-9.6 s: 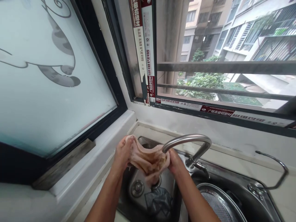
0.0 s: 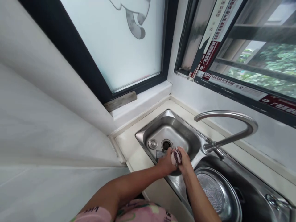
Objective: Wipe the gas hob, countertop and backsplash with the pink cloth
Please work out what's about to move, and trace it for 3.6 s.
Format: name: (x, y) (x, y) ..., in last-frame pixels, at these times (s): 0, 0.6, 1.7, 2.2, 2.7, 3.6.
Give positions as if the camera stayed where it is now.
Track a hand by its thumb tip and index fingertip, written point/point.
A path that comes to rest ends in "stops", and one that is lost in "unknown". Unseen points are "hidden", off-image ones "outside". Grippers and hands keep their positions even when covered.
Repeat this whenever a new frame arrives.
pink cloth: (176, 157) (178, 160) (173, 161) (160, 166) outside outside
left hand: (177, 171)/(172, 150) (170, 153)/(177, 156) unknown
right hand: (177, 146)/(177, 150) (191, 144)/(190, 143) (165, 149)/(170, 157) (165, 162)/(165, 155) unknown

